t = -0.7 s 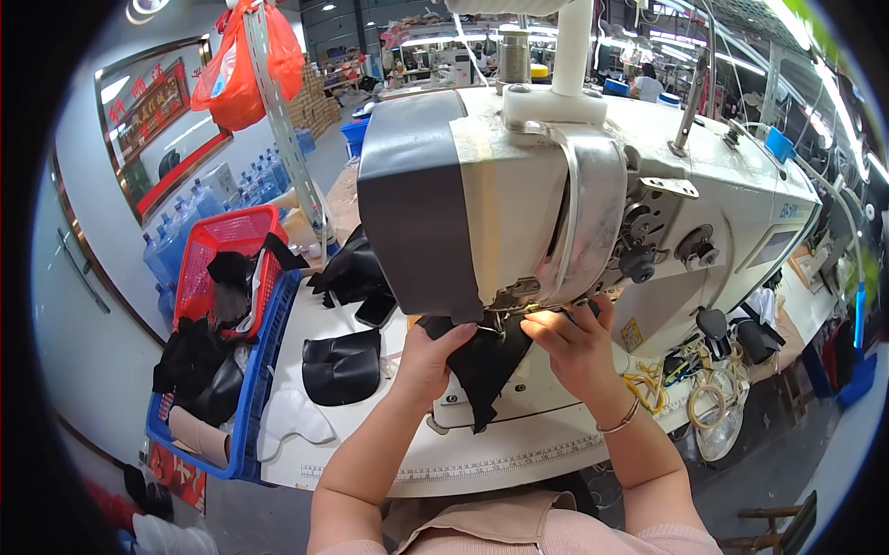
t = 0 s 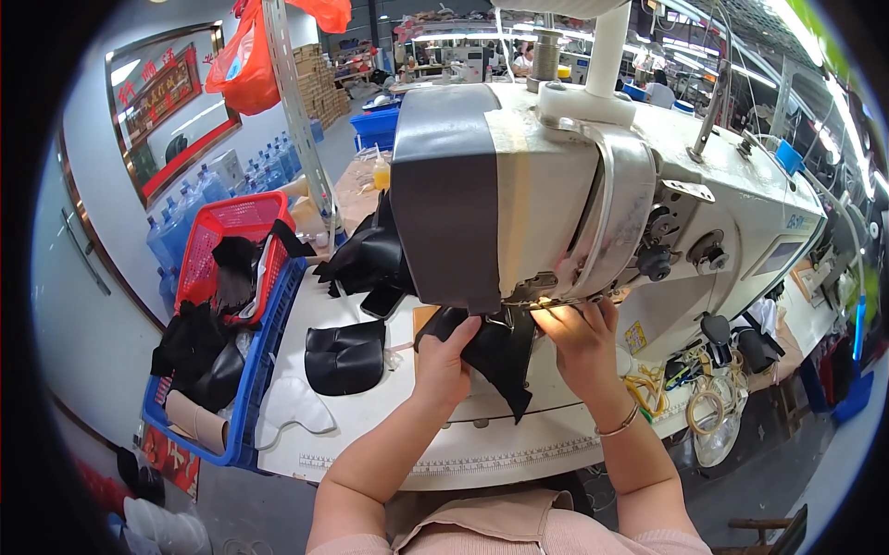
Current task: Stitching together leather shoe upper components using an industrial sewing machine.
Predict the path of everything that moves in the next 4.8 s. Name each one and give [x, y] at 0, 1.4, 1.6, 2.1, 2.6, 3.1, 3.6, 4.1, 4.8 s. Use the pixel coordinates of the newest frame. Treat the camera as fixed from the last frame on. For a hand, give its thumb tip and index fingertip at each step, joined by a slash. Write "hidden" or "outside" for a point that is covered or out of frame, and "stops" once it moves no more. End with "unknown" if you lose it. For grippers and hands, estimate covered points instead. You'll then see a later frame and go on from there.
black leather shoe upper: [493, 352] [483, 341] [481, 338] [473, 332] [440, 329] [427, 327] [413, 289] [414, 201] [399, 223]
left hand: [476, 320]/[471, 306] [472, 336]/[475, 325] [466, 333]/[470, 325] [467, 333]/[466, 323] [465, 307]/[464, 297] [458, 306]/[461, 298] [405, 273]/[419, 264] [397, 204]/[401, 205] [456, 270]/[432, 227]
right hand: [560, 335]/[541, 316] [541, 374]/[538, 366] [545, 366]/[540, 358] [556, 353]/[546, 342] [559, 327]/[540, 316] [557, 326]/[539, 313] [581, 377]/[577, 363] [569, 422]/[567, 413] [569, 424]/[567, 412]

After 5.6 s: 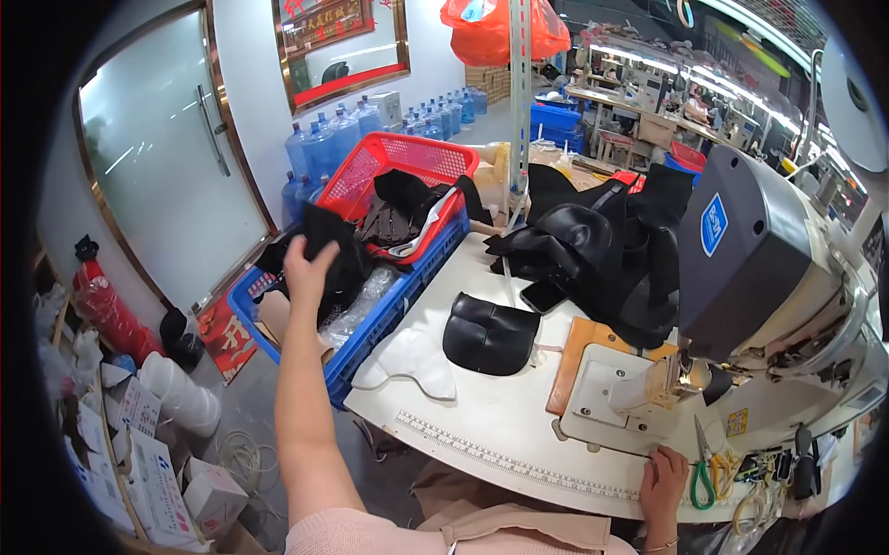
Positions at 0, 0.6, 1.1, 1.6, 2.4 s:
small curved black leather piece: [331, 247] [594, 459] [584, 463] [565, 456] [495, 376]
left hand: [334, 251]/[318, 243] [569, 495]/[579, 446] [541, 459]/[547, 432] [520, 432]/[523, 414] [453, 355]/[439, 320]
right hand: [651, 468]/[654, 457] [611, 463]/[614, 453] [618, 468]/[623, 454] [593, 482]/[594, 470] [570, 495]/[572, 488]

